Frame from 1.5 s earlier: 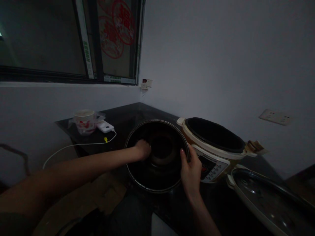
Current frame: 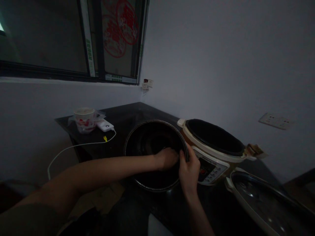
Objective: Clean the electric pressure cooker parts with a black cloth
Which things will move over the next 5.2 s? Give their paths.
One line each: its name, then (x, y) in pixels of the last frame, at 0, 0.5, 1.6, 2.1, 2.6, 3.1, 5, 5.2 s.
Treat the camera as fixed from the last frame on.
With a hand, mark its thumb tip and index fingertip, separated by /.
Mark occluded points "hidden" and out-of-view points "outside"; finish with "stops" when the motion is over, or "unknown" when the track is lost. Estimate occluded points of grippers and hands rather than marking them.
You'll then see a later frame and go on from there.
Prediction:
black cloth with white edge: hidden hidden hidden (159, 151) (159, 149) (160, 148) (166, 139) (157, 141)
right hand: (182, 150)/(181, 139) (183, 152)/(182, 140) (184, 156)/(184, 144) (185, 157)/(185, 145) (185, 155)/(185, 144) (185, 156)/(185, 147) (185, 158)/(185, 144) (185, 158)/(185, 144)

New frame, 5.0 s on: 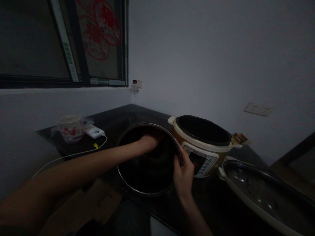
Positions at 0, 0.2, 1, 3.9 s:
gold inner pot with black interior: (149, 159) (149, 159) (150, 160) (139, 148)
black cloth with white edge: (158, 138) (150, 141) (153, 145) (108, 166)
left hand: (156, 139)/(165, 138) (147, 144)/(150, 145) (150, 154)/(155, 150) (114, 144)/(115, 142)
right hand: (176, 155)/(175, 141) (176, 155)/(175, 141) (177, 155)/(177, 142) (162, 142)/(160, 130)

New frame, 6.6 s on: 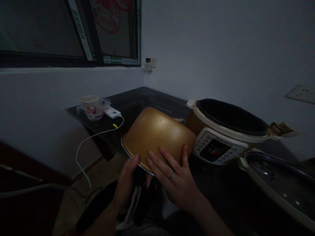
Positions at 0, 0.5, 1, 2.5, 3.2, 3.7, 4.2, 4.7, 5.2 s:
gold inner pot with black interior: (158, 139) hidden hidden (157, 133) (154, 135) (157, 145) (157, 139) (159, 147) (157, 142)
black cloth with white edge: hidden (142, 183) (173, 179) (162, 150) (159, 143) (155, 130) (161, 150) (152, 116) (155, 140)
right hand: (161, 176)/(148, 165) (145, 213)/(145, 183) (189, 173)/(187, 164) (154, 172)/(140, 162) (153, 167)/(140, 160) (144, 153)/(134, 145) (152, 174)/(140, 165) (152, 126)/(136, 125) (142, 166)/(133, 156)

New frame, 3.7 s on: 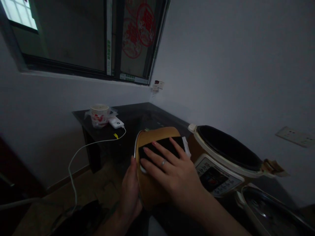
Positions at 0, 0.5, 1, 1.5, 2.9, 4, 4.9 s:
gold inner pot with black interior: (160, 164) (160, 158) (161, 166) (160, 161) (169, 173) (166, 168) (165, 167)
black cloth with white edge: (162, 149) (164, 170) (160, 137) (161, 159) (167, 130) (164, 156) (165, 158)
left hand: (137, 154)/(145, 154) (134, 151)/(143, 151) (135, 158)/(144, 154) (136, 153)/(142, 152) (141, 164)/(148, 163) (135, 166)/(145, 162) (141, 166)/(145, 160)
right hand: (150, 171)/(141, 161) (153, 194)/(143, 182) (160, 146)/(145, 142) (147, 184)/(139, 173) (172, 134)/(161, 126) (153, 179)/(143, 157) (153, 186)/(138, 162)

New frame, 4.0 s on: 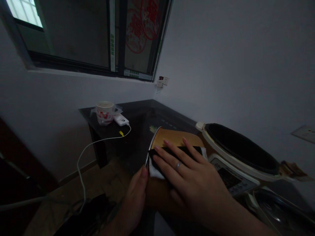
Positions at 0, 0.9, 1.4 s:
gold inner pot with black interior: (175, 169) (174, 169) (176, 178)
black cloth with white edge: (175, 159) (175, 160) (167, 155)
left hand: (143, 167)/(152, 163) (149, 168)/(153, 160) (150, 169)/(155, 162)
right hand: (164, 183)/(152, 158) (164, 190)/(147, 164) (176, 166)/(156, 147)

